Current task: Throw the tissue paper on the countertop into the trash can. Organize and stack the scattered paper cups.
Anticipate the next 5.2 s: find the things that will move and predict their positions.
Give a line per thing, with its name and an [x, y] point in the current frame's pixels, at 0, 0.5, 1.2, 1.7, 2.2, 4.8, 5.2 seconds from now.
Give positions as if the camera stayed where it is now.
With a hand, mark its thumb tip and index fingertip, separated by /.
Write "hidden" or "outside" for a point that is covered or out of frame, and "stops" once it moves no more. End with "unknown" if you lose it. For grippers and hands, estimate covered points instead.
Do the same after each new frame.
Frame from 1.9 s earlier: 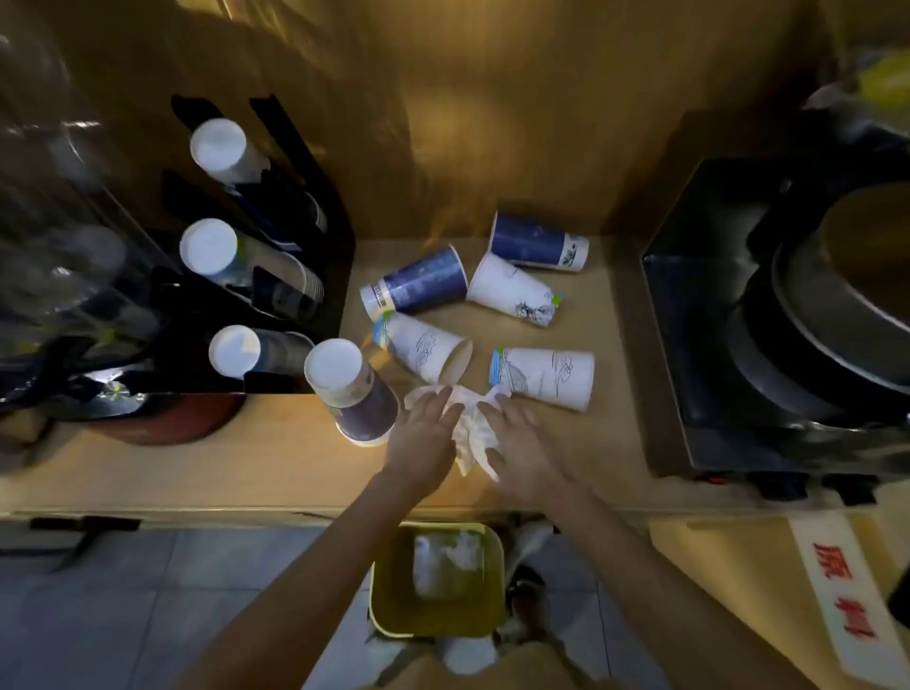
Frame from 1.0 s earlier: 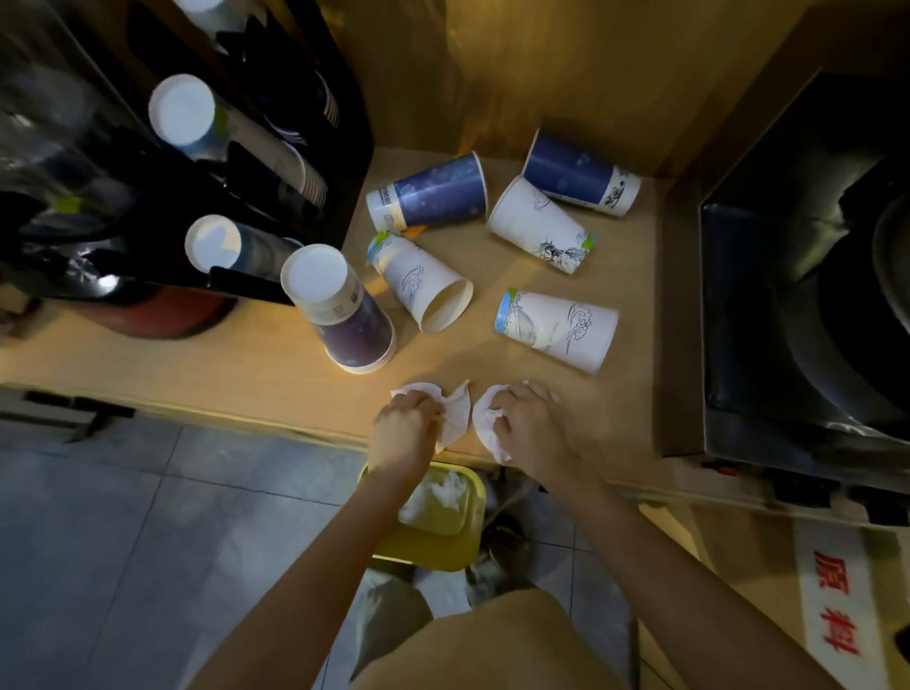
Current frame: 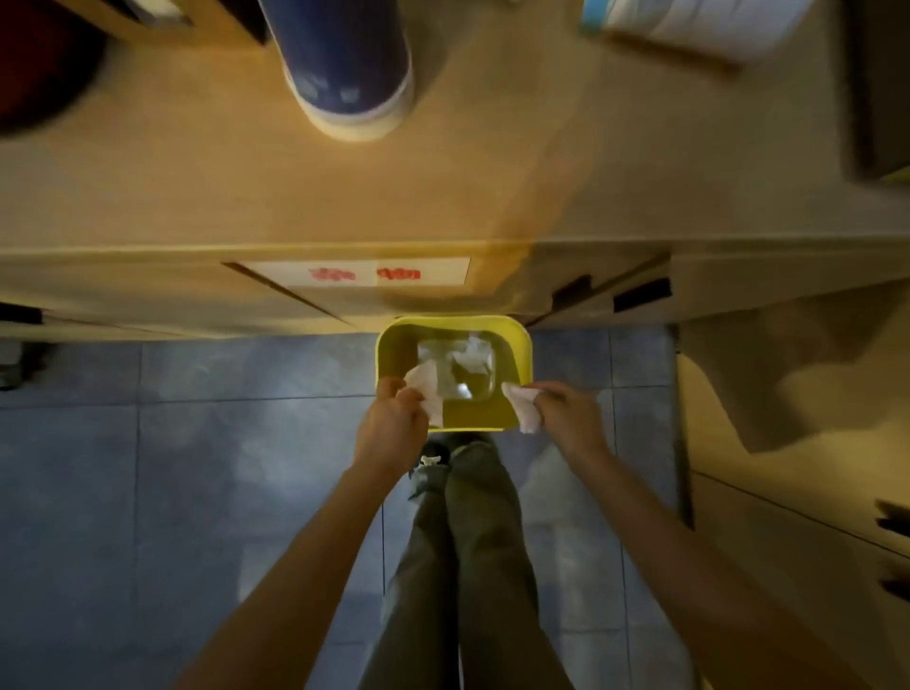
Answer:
crumpled white tissue: [425, 391] [430, 386] [441, 367] [441, 367] [441, 367] hidden hidden
crumpled white tissue: [522, 405] [471, 395] [468, 370] [468, 370] [468, 370] hidden hidden
white printed paper cup: [697, 23] [697, 23] [697, 23] [697, 23] outside outside outside
left hand: [417, 404]/[417, 393] [434, 400]/[431, 384] [418, 350]/[413, 353] [451, 50]/[445, 74] outside outside outside
right hand: [531, 394]/[517, 392] [479, 392]/[471, 392] [488, 344]/[490, 365] [652, 61]/[634, 95] outside outside outside

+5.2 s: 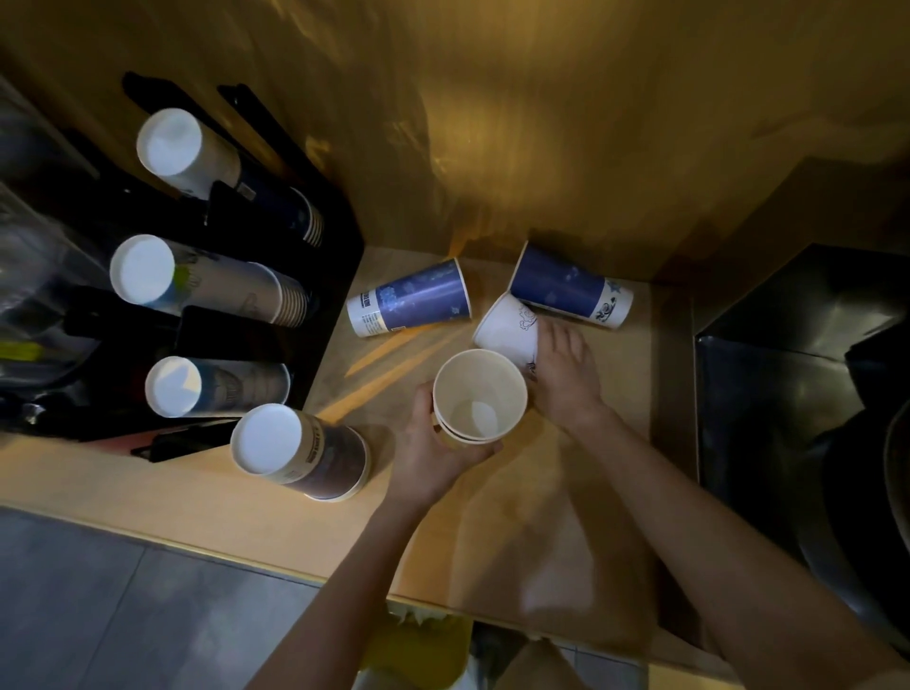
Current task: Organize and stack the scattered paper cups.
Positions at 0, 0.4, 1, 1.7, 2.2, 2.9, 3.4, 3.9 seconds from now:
white printed paper cup: [473, 413] [475, 411] [463, 414] [476, 410] [538, 410] [545, 421] stops
white printed paper cup: [481, 394] [481, 393] [457, 400] [479, 404] [545, 403] hidden hidden hidden
white printed paper cup: [510, 331] [537, 291] [502, 374] [482, 394] [548, 394] [551, 409] stops
blue paper cup: [411, 299] [411, 299] [411, 299] [411, 299] [411, 299] [410, 297] [405, 307] [441, 328]
blue paper cup: [569, 287] [569, 287] [569, 287] [569, 287] [569, 287] [551, 301] [551, 309] [583, 202]
left hand: [499, 444]/[450, 378] [501, 445]/[451, 384] [504, 442]/[452, 376] [501, 442]/[448, 375] [568, 444]/[525, 362] [468, 323]/[442, 264] [426, 317]/[428, 261] [467, 359]/[408, 314]
right hand: [522, 374]/[540, 317] [519, 342]/[583, 281] [476, 443]/[541, 342] [463, 427]/[510, 345] [584, 384]/[585, 361] [540, 321]/[563, 253] [543, 333]/[560, 280] [572, 223]/[607, 197]

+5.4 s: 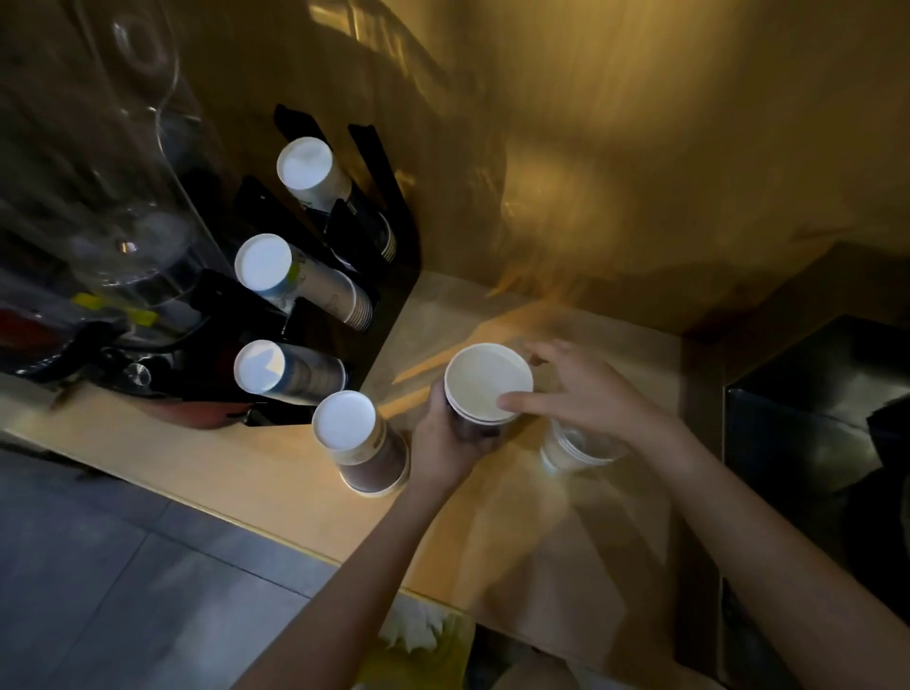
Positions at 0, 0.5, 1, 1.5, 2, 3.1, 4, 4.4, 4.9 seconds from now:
white printed paper cup: [569, 451] [577, 447] [577, 480] [577, 480] hidden hidden hidden hidden hidden
white printed paper cup: [584, 440] [590, 430] [600, 465] stops
blue paper cup: [481, 408] [485, 434] [484, 444] stops
blue paper cup: [489, 383] [496, 417] [474, 424] stops
blue paper cup: [361, 444] [361, 444] [361, 444] [350, 448] [395, 409] [419, 452] [532, 385] [499, 404] hidden
blue paper cup: hidden hidden hidden hidden [338, 465] [347, 445] [379, 406] [381, 403] [420, 407]
white printed paper cup stack: hidden hidden hidden hidden [329, 478] [335, 433] [353, 501] [354, 498] [320, 427]
left hand: [504, 438]/[456, 370] [505, 464]/[463, 390] [485, 496]/[442, 430] [342, 494]/[339, 483] [326, 436]/[351, 432] [350, 415]/[372, 428] [323, 450]/[357, 431] [327, 443]/[358, 429] [333, 404]/[364, 391]
right hand: [492, 406]/[509, 354] [579, 466]/[580, 374] [556, 481]/[584, 376] [311, 473]/[338, 371] [401, 369]/[436, 327] [382, 502]/[396, 399] [484, 429]/[569, 353] [471, 433]/[536, 364] [410, 452]/[391, 335]

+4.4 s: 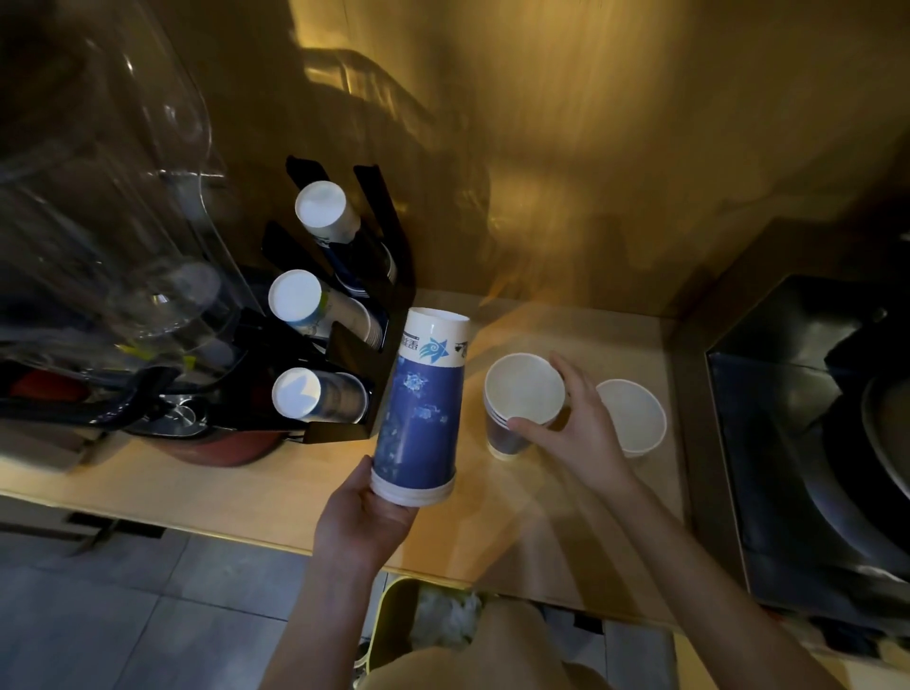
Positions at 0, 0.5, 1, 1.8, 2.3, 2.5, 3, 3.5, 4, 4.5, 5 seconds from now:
white printed paper cup: hidden hidden hidden hidden hidden hidden hidden hidden [632, 429] [618, 437] [648, 385]
white printed paper cup: [630, 417] [630, 417] [630, 417] [630, 417] [630, 417] hidden hidden hidden [636, 420] [622, 428] [574, 389]
blue paper cup: [422, 405] [470, 396] [552, 363] [525, 389] stops
white printed paper cup stack: [411, 494] [387, 426] [413, 398] [394, 406] [470, 368] [583, 364] [663, 380] [687, 379] [644, 406] [627, 416] [656, 353]
left hand: [378, 449]/[405, 432] [395, 405]/[419, 390] [355, 408]/[377, 393] [350, 441]/[383, 423] [414, 398]/[444, 383] [501, 358]/[527, 338] [636, 355]/[586, 306] [702, 436]/[683, 330] [677, 453]/[611, 363] [653, 467]/[601, 376] [698, 409]/[640, 296]
right hand: [506, 419]/[549, 352] [460, 441]/[437, 339] [506, 409]/[504, 324] [507, 428]/[560, 340] [544, 393]/[569, 338] [611, 364]/[578, 375] [704, 427]/[640, 379] [648, 436]/[682, 372] [628, 452]/[649, 387] [603, 464]/[638, 401] [674, 432]/[678, 411]

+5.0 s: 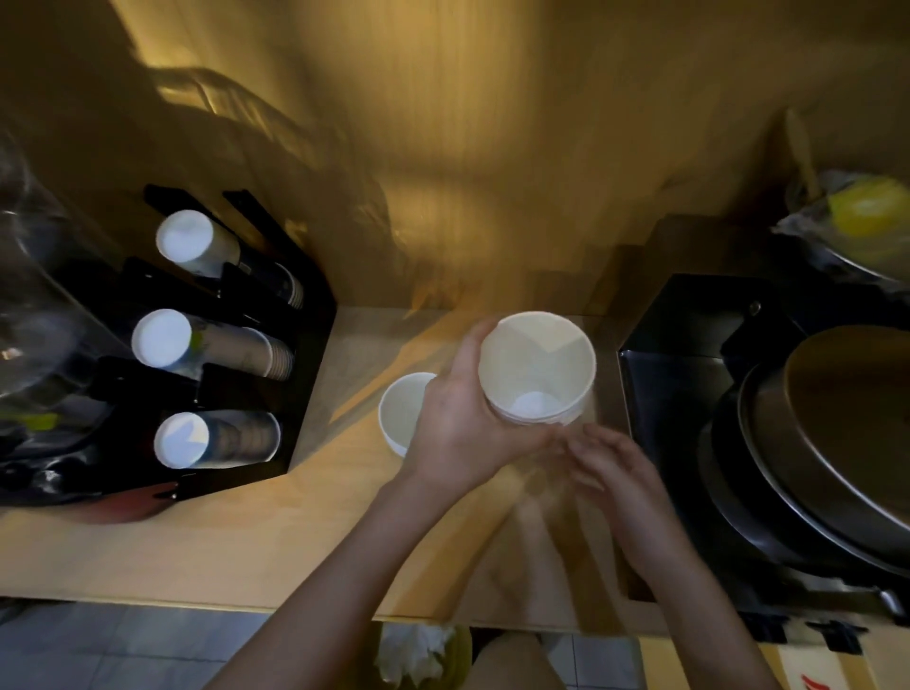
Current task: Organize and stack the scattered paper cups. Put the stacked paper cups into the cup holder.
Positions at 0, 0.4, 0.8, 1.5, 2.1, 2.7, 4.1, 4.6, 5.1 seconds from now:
white printed paper cup: [533, 401] [406, 387] [291, 363] [178, 410] [186, 418] [191, 438] stops
white printed paper cup: [457, 414] [345, 378] [150, 421] hidden hidden hidden hidden hidden hidden
blue paper cup: [422, 452] [422, 452] [422, 452] [422, 452] [422, 452] [422, 452] [436, 438] [416, 330] [316, 224]
blue paper cup: [418, 432] [418, 432] [418, 432] [418, 432] [418, 432] [418, 432] hidden [360, 356] [233, 315]
blue paper cup: [420, 422] [420, 422] [420, 422] [420, 422] [420, 422] [420, 422] hidden [348, 363] [232, 326]
blue paper cup: [408, 411] [408, 411] [408, 411] [408, 411] [408, 411] [408, 411] [428, 408] [330, 371] [223, 338]
white printed paper cup stack: [536, 368] [330, 368] [144, 427] hidden hidden hidden hidden hidden hidden
left hand: [566, 429]/[506, 315] [356, 452]/[261, 317] [33, 487]/[59, 383] [57, 382]/[130, 391] [109, 380]/[156, 390] [136, 439]/[150, 396] [435, 442]/[395, 368] [366, 398]/[312, 319] [178, 310]/[192, 269]
right hand: [564, 446]/[572, 422] [424, 372]/[340, 398] [231, 373]/[232, 366] [48, 487]/[101, 387] [88, 472]/[162, 392] [118, 465]/[172, 422] [451, 423]/[411, 439] [399, 345]/[380, 347] [218, 327]/[284, 240]

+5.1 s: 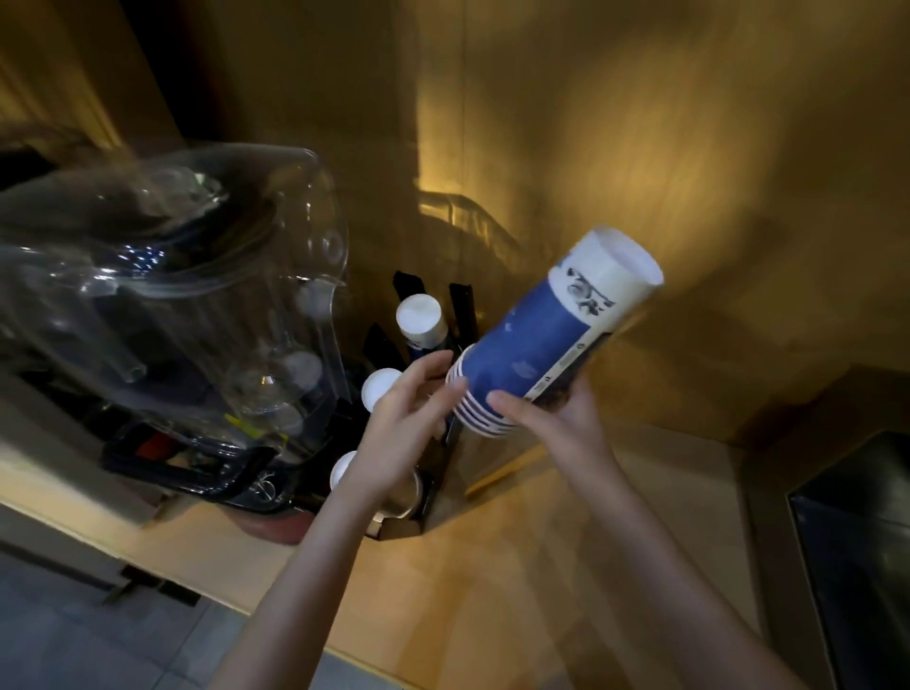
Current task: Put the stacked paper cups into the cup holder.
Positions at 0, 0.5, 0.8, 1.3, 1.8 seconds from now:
blue paper cup: [557, 330] [425, 251] [411, 246] [414, 299] [421, 304]
left hand: [471, 386]/[462, 351] [445, 256]/[402, 202] [434, 247]/[386, 179] [427, 294]/[383, 239] [438, 314]/[398, 274]
right hand: [483, 403]/[532, 339] [420, 324]/[449, 241] [399, 322]/[425, 253] [410, 346]/[427, 297] [463, 327]/[459, 338]

